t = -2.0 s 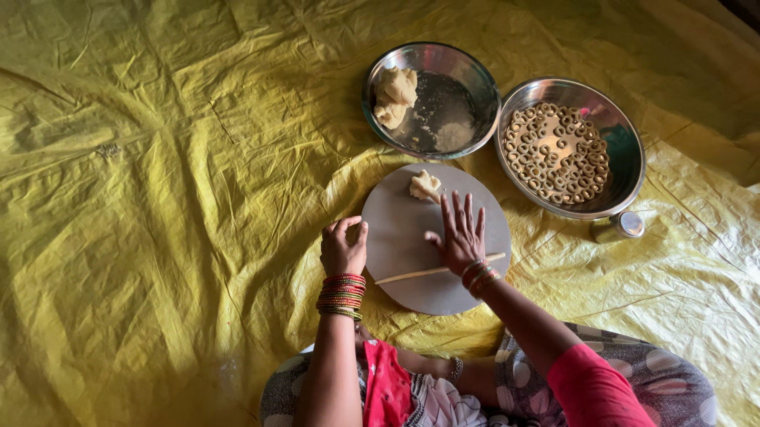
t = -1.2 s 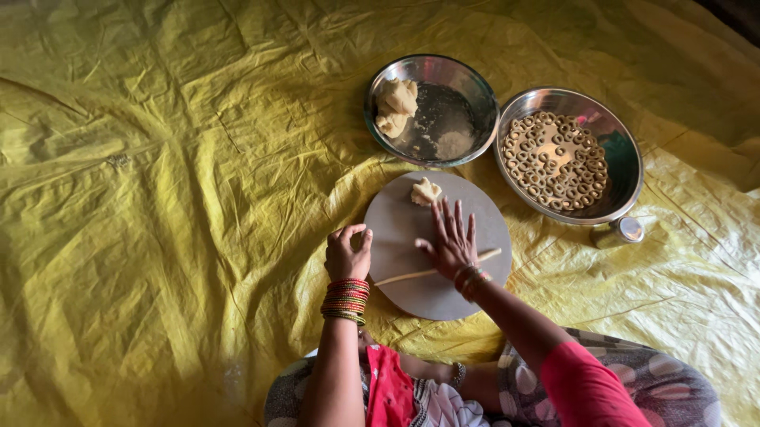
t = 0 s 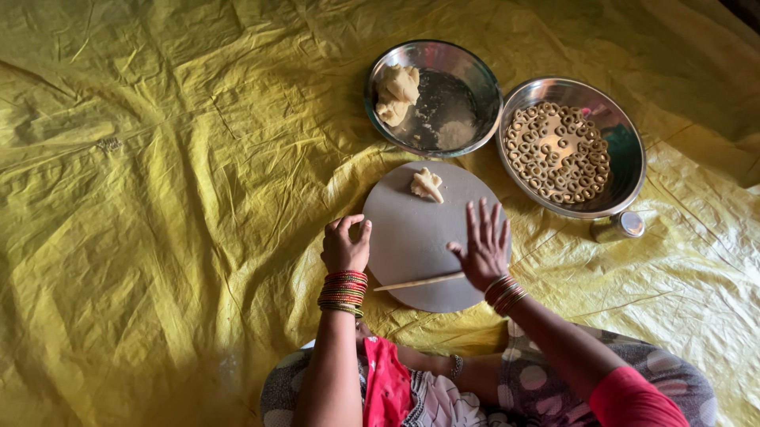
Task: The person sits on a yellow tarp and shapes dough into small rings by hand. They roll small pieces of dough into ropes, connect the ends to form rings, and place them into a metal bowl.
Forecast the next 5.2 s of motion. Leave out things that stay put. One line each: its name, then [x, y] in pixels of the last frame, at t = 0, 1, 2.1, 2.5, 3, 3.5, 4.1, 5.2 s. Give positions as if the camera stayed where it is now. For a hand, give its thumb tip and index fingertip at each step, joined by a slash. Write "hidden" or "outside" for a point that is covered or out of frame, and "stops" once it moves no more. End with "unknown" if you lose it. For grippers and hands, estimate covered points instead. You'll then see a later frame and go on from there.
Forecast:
long thin dough rope: [437, 280] [438, 264] [435, 262] [435, 258] [433, 270] [434, 273] [435, 264] [435, 260]
right hand: [446, 245]/[469, 206] [427, 229]/[446, 188] [444, 239]/[461, 198] [440, 219]/[460, 182] [447, 243]/[466, 203] [451, 253]/[465, 210] [450, 237]/[468, 198] [473, 235]/[492, 199]

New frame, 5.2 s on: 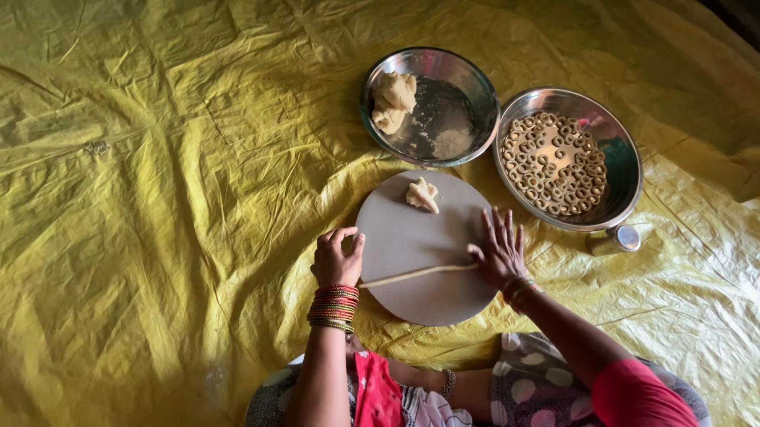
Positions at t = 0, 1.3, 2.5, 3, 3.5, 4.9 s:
long thin dough rope: [427, 270] [426, 252] [427, 271] [425, 282] [426, 262] [427, 272]
right hand: [467, 245]/[486, 209] [449, 215]/[470, 179] [462, 222]/[486, 186] [456, 247]/[473, 209] [449, 222]/[467, 185] [475, 236]/[493, 200]

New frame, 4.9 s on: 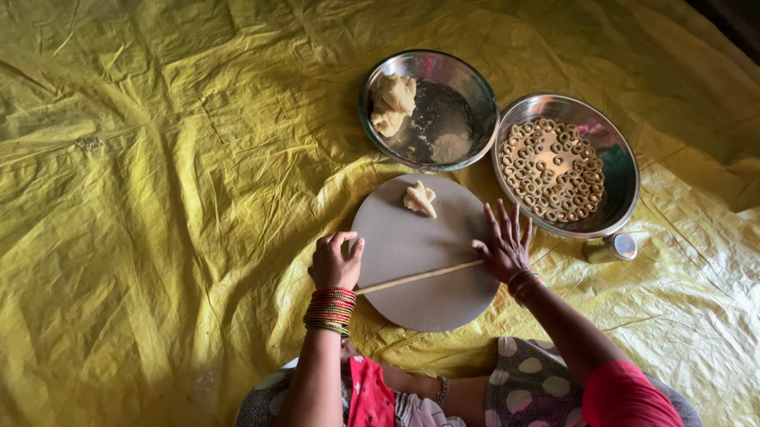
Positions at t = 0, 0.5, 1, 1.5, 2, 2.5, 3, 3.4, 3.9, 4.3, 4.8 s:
long thin dough rope: [423, 275] [423, 248] [422, 248] [423, 270] [424, 284] [427, 278] [426, 277] [427, 272] [426, 268] [428, 284] [426, 275]
right hand: [472, 240]/[490, 203] [457, 217]/[477, 182] [455, 215]/[475, 181] [470, 235]/[489, 200] [458, 248]/[475, 211] [454, 237]/[471, 199] [451, 221]/[471, 184] [466, 202]/[489, 167] [452, 227]/[467, 190] [458, 258]/[469, 218] [425, 230]/[445, 184]

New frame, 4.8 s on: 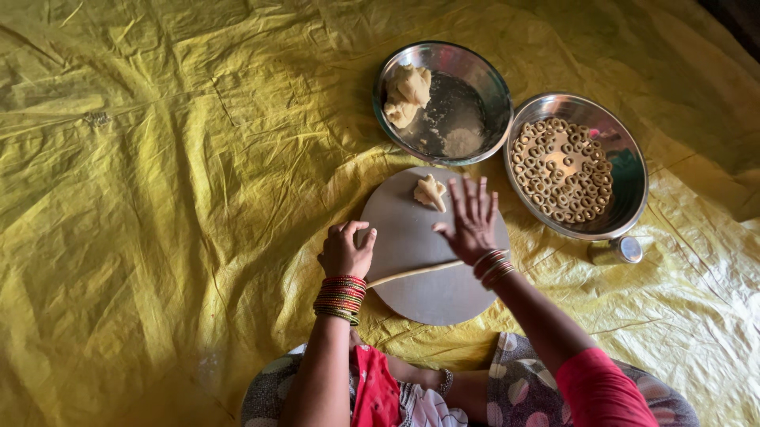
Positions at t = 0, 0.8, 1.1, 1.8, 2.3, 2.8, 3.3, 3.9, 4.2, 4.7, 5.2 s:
right hand: [431, 225]/[454, 181] [415, 251]/[433, 209] [412, 249]/[430, 206] [413, 229]/[436, 189] [412, 239]/[432, 197] [408, 271]/[426, 228] [411, 207]/[438, 170] [427, 245]/[448, 206] [419, 223]/[445, 185] [424, 245]/[444, 204] [417, 244]/[439, 204]

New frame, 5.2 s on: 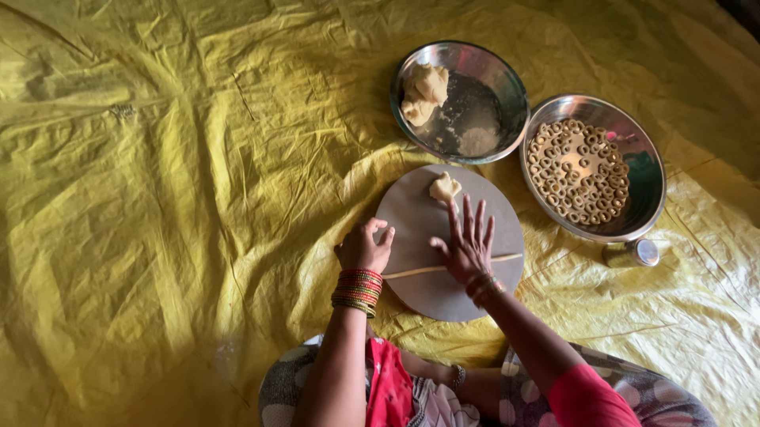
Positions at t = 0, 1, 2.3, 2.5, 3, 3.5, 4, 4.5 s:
left hand: [392, 230]/[383, 228] [386, 291]/[363, 267] [387, 232]/[378, 212] [386, 232]/[374, 203] [391, 234]/[379, 208] [392, 234]/[381, 211] stops
right hand: [429, 241]/[452, 202] [523, 256]/[540, 237] [471, 227]/[497, 194] [472, 227]/[498, 191] [471, 219]/[493, 186] [525, 225]/[556, 193] [488, 212]/[515, 180] [500, 236]/[526, 202]

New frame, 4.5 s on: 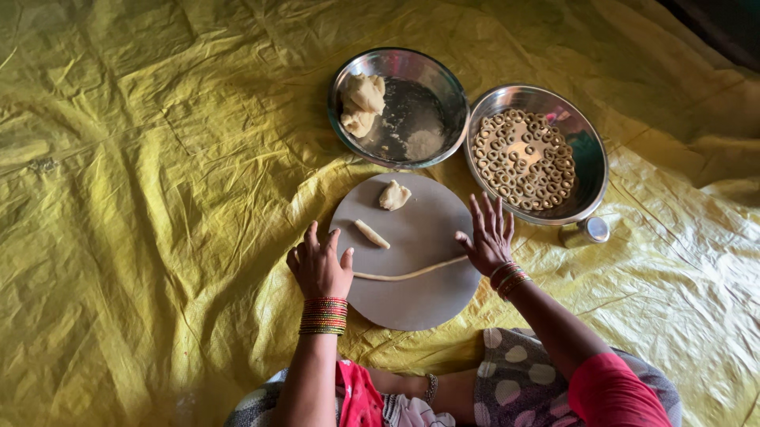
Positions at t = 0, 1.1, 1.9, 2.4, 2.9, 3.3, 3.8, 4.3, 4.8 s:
left hand: [349, 252]/[333, 230] [350, 252]/[334, 230] [352, 253]/[335, 231] [352, 252]/[334, 231] [353, 250]/[336, 230] [353, 252]/[335, 232] [353, 252]/[336, 232] [347, 249]/[335, 232] [360, 260]/[351, 246]
right hand: [454, 235]/[474, 198] [463, 214]/[487, 181] [442, 228]/[461, 193] [442, 238]/[463, 201] [403, 241]/[423, 202] [400, 236]/[420, 198] [421, 238]/[447, 203] [481, 253]/[487, 237] [473, 264]/[475, 254]

